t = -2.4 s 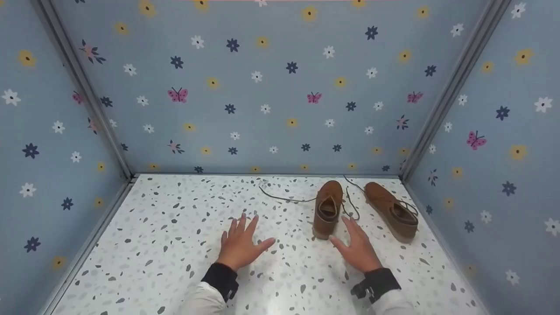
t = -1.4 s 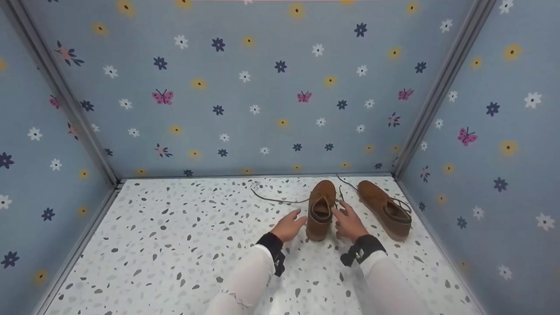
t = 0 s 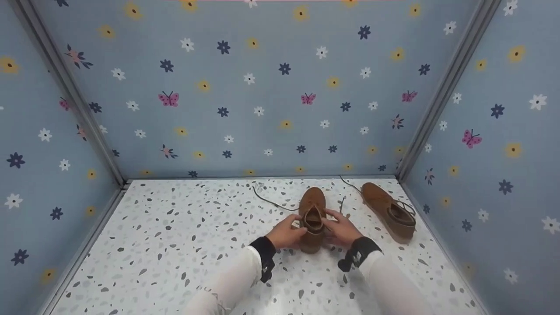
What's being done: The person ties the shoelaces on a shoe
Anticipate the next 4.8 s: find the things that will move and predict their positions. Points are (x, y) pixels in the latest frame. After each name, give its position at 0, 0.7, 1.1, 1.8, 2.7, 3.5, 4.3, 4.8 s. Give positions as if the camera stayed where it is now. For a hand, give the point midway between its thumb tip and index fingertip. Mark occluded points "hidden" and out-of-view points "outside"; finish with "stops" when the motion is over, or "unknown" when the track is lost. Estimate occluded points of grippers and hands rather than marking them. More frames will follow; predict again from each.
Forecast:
brown suede shoe: (312, 220) (292, 232) (285, 236) (274, 242) (273, 250) (271, 255) stops
brown shoelace: (312, 207) (291, 219) (284, 223) (273, 229) (272, 236) (271, 241) stops
left hand: (299, 220) (279, 234) (272, 241) (260, 248) (258, 257) (254, 256) (251, 239) (251, 242)
right hand: (316, 211) (296, 221) (289, 227) (278, 232) (277, 241) (277, 246) (307, 240) (309, 243)

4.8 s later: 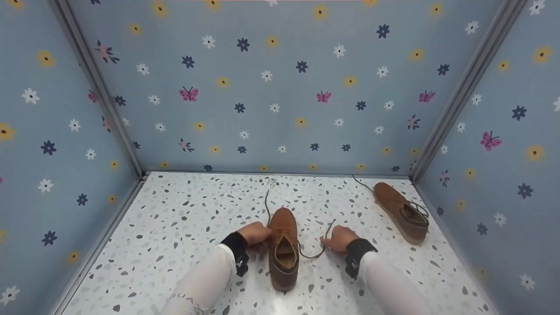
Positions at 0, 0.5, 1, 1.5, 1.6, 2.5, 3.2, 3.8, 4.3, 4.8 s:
brown shoelace: (284, 235) (284, 235) (284, 234) (284, 233) (284, 233) (288, 232) (291, 230) (296, 227) stops
left hand: (263, 235) (263, 227) (264, 218) (268, 211) (270, 209) (288, 217) (279, 218) (287, 221) (288, 223) (290, 227)
right hand: (320, 239) (322, 240) (323, 243) (324, 244) (324, 244) (326, 243) (327, 219) (321, 200) (312, 190) (290, 183)

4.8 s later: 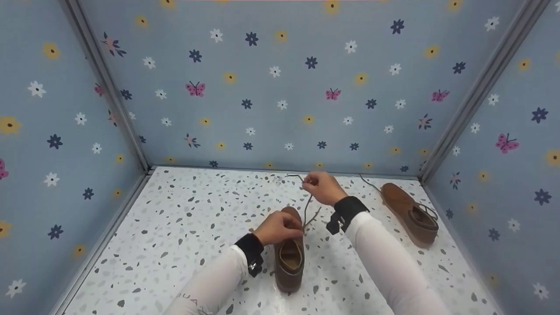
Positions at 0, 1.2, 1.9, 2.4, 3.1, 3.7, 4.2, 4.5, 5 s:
left hand: (296, 227) (294, 224) (291, 224) (292, 220) (290, 220) (285, 219) (287, 220) (286, 221) (282, 219)
right hand: (297, 183) (310, 221) (297, 230) (305, 227) (310, 225) (324, 222) (329, 223) stops

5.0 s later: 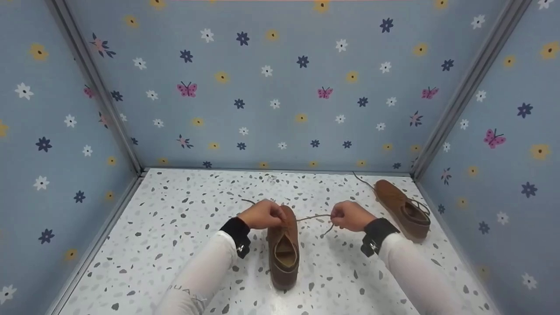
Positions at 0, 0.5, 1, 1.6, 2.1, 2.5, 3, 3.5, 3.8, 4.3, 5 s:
right hand: (326, 217) (309, 211) (299, 215) (293, 220) (288, 227) (287, 227) (289, 223) (285, 224) (285, 225) (287, 230) (303, 224)

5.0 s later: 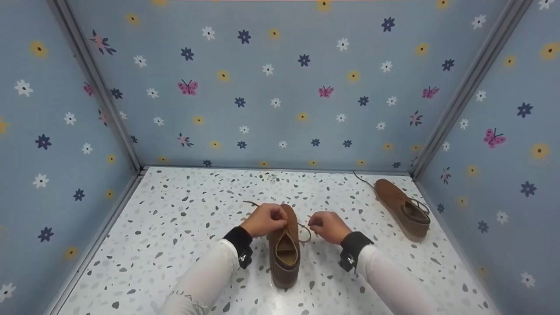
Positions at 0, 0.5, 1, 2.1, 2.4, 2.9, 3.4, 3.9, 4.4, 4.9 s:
left hand: (280, 218) (278, 222) (276, 223) (276, 223) (277, 223) (279, 220) (279, 217) (277, 214) (272, 209) (273, 205)
right hand: (304, 223) (299, 218) (290, 218) (293, 224) (303, 220) (305, 210) (306, 216) (307, 213) (314, 201) (304, 200)

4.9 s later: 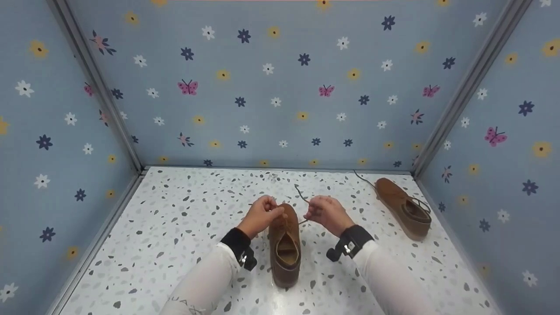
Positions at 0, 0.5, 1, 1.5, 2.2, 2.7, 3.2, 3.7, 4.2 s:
left hand: (273, 204) (275, 206) (273, 207) (271, 196) (270, 197) (270, 199) (268, 201) (265, 205) (262, 208)

